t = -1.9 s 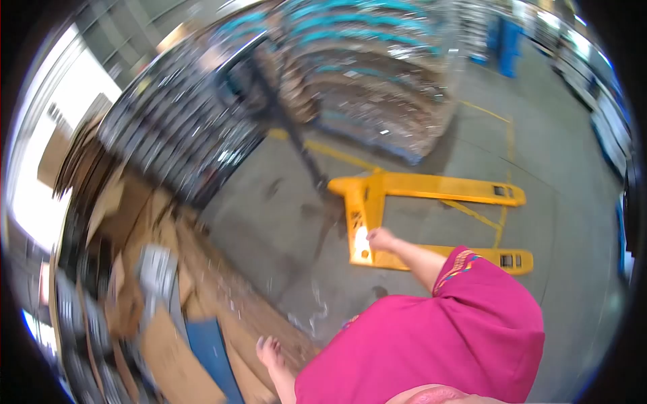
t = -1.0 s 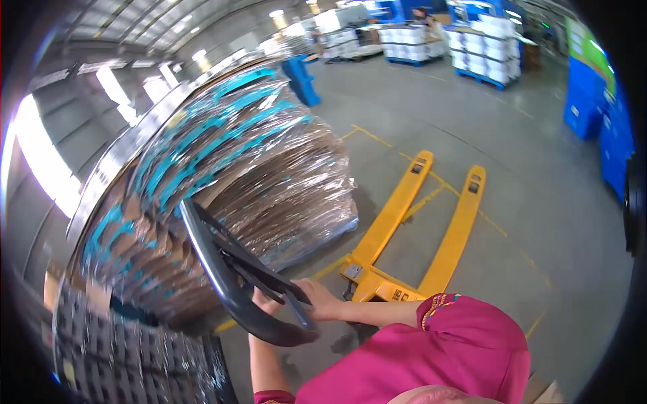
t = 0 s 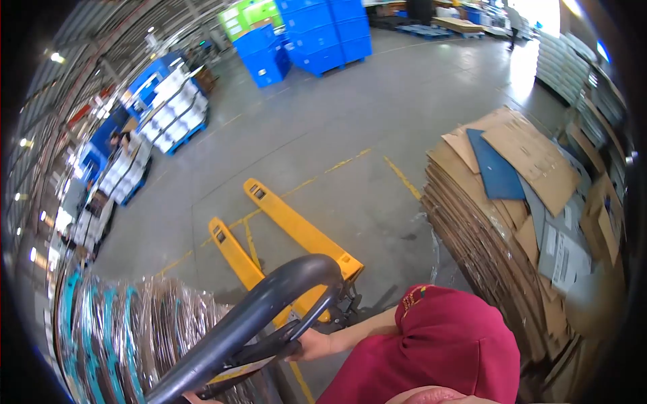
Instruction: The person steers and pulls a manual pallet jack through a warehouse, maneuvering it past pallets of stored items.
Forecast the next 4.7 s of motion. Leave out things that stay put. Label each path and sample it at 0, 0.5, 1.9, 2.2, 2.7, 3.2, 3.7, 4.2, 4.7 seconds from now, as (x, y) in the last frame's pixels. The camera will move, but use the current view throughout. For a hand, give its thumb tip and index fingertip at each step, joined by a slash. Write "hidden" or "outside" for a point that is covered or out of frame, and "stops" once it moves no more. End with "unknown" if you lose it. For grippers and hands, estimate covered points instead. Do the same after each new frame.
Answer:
yellow pallet jack with black handle: (313, 293) (303, 289) (272, 236) (280, 209) (294, 167) (286, 144) (292, 155) (276, 151) (249, 157)
left hand: (176, 387)/(160, 398) (156, 374)/(147, 369) (166, 174)/(160, 168) (188, 136)/(185, 131) (224, 94)/(218, 90) (238, 88)/(230, 83) (246, 98)/(239, 94) (232, 97)/(223, 95) (205, 109)/(198, 106)
right hand: (289, 358)/(275, 337) (287, 352)/(275, 335) (233, 209)/(235, 197) (242, 169)/(246, 161) (280, 119)/(281, 113) (290, 53)/(293, 51) (285, 60)/(287, 64) (260, 65)/(262, 69) (228, 79)/(230, 82)

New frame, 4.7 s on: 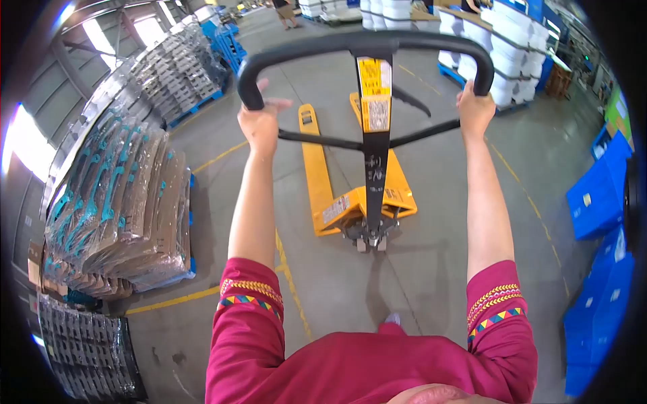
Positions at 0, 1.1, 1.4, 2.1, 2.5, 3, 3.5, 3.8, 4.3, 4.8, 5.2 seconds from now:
yellow pallet jack with black handle: (367, 199) (325, 58) (326, 41) (319, 23) (309, 17) (302, 13) (303, 8) (304, 5) (308, 2) outside outside
left hand: (272, 108)/(267, 84) (283, 31)/(281, 23) (297, 20)/(295, 14) (299, 8)/(297, 4) (288, 7)/(285, 4) (276, 6)/(275, 4) (279, 3)/(278, 1) (285, 0)/outside outside outside outside
right hand: (468, 80)/(463, 93) (365, 12)/(365, 19) (367, 7)/(367, 12) outside/(351, 2) outside outside outside outside outside stops

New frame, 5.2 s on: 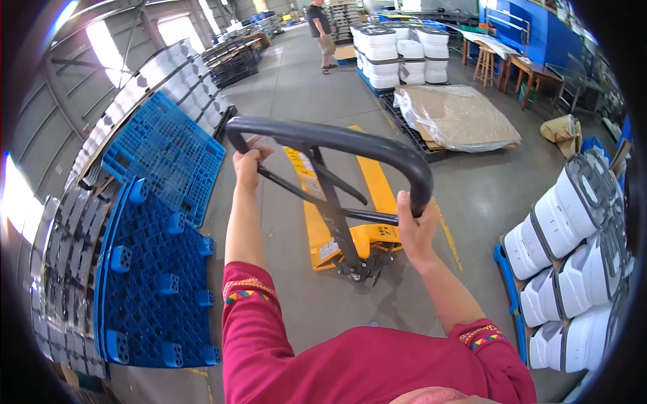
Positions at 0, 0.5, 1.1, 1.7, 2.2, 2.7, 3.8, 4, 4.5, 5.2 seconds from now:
yellow pallet jack with black handle: (357, 238) (380, 214) (372, 177) (355, 137) (357, 94) (329, 68) (315, 46) (318, 45) (315, 43) (304, 32)
left hand: (258, 156)/(260, 138) (262, 157)/(260, 138) (270, 144)/(266, 131) (288, 103)/(288, 97) (294, 75)/(291, 72) (292, 56)/(289, 55) (299, 34)/(298, 33) (305, 32)/(304, 31) (305, 28)/(303, 28) (293, 22)/(293, 23)
right hand: (402, 196)/(403, 192) (416, 159)/(416, 157) (429, 124)/(436, 126) (417, 82)/(422, 87) (385, 50)/(389, 53) (358, 37)/(361, 38) (337, 25)/(339, 25) (340, 23)/(343, 23) (334, 20)/(337, 21) (315, 14)/(317, 15)

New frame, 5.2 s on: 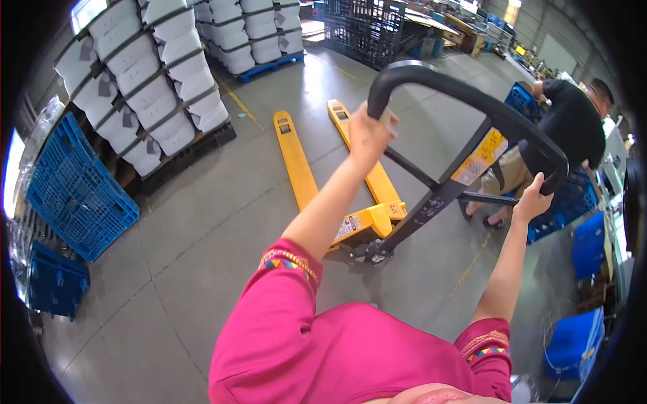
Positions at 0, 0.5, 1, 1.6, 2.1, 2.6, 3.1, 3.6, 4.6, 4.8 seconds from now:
yellow pallet jack with black handle: (372, 219) (380, 57) (360, 21) (336, 5) (320, 8) (305, 8) (294, 5) (305, 7) (306, 4) (303, 18)
left hand: (392, 111)/(393, 107) outside outside outside outside outside (267, 4)/(267, 4) (290, 20)/(289, 21) (303, 12)/(302, 14) (318, 38)/(318, 40)
right hand: (542, 174)/(543, 180) (463, 8)/(464, 15) outside outside outside outside outside (334, 9)/(336, 8) (335, 13)/(336, 13) (351, 38)/(349, 39)

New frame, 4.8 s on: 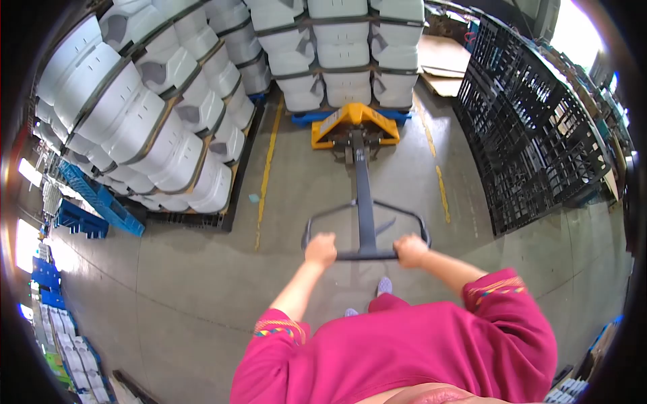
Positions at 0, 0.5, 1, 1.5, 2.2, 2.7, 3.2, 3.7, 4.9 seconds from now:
yellow pallet jack with black handle: (355, 123) (360, 116) (363, 108) (365, 105) (404, 107) (416, 119) (379, 101) (375, 104) (366, 99)
left hand: (331, 244)/(332, 239) (331, 255)/(331, 254) (331, 239)/(331, 240) (330, 220)/(331, 221) (333, 190)/(332, 192) (337, 180)/(338, 182) (328, 175)/(332, 178) (323, 173)/(328, 176) (323, 188)/(328, 191)
right hand: (401, 259)/(400, 252) (399, 264)/(398, 260) (403, 253)/(397, 248) (409, 233)/(402, 232) (422, 207)/(420, 204) (416, 200)/(416, 195) (416, 199)/(413, 196) (413, 195)/(411, 192) (412, 204)/(410, 202)

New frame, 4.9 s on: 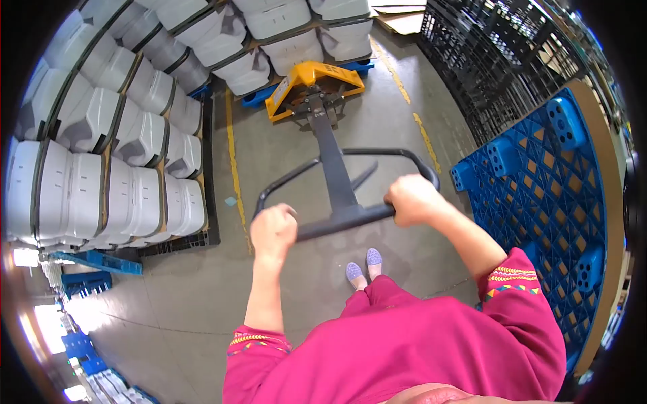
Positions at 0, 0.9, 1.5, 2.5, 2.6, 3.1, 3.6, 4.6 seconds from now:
yellow pallet jack with black handle: (311, 84) (291, 104) (308, 109) (347, 301) (337, 333) (361, 365) (460, 339) (509, 387)
blue pallet stacked with white molded parts: (278, 30) (260, 49) (270, 44) (220, 192) (275, 271) (333, 357) (520, 356) hidden
left hand: (289, 221)/(296, 219) (322, 257)/(322, 259) (324, 260)/(323, 259) (349, 344)/(348, 340) (359, 357)/(358, 353) (380, 387)/(378, 384) outside/(385, 400) outside
right hand: (404, 214)/(401, 209) (400, 243)/(397, 238) (403, 252)/(401, 247) (421, 325)/(422, 318) (424, 333)/(426, 327) (451, 360)/(451, 353) (463, 382)/(462, 377) outside

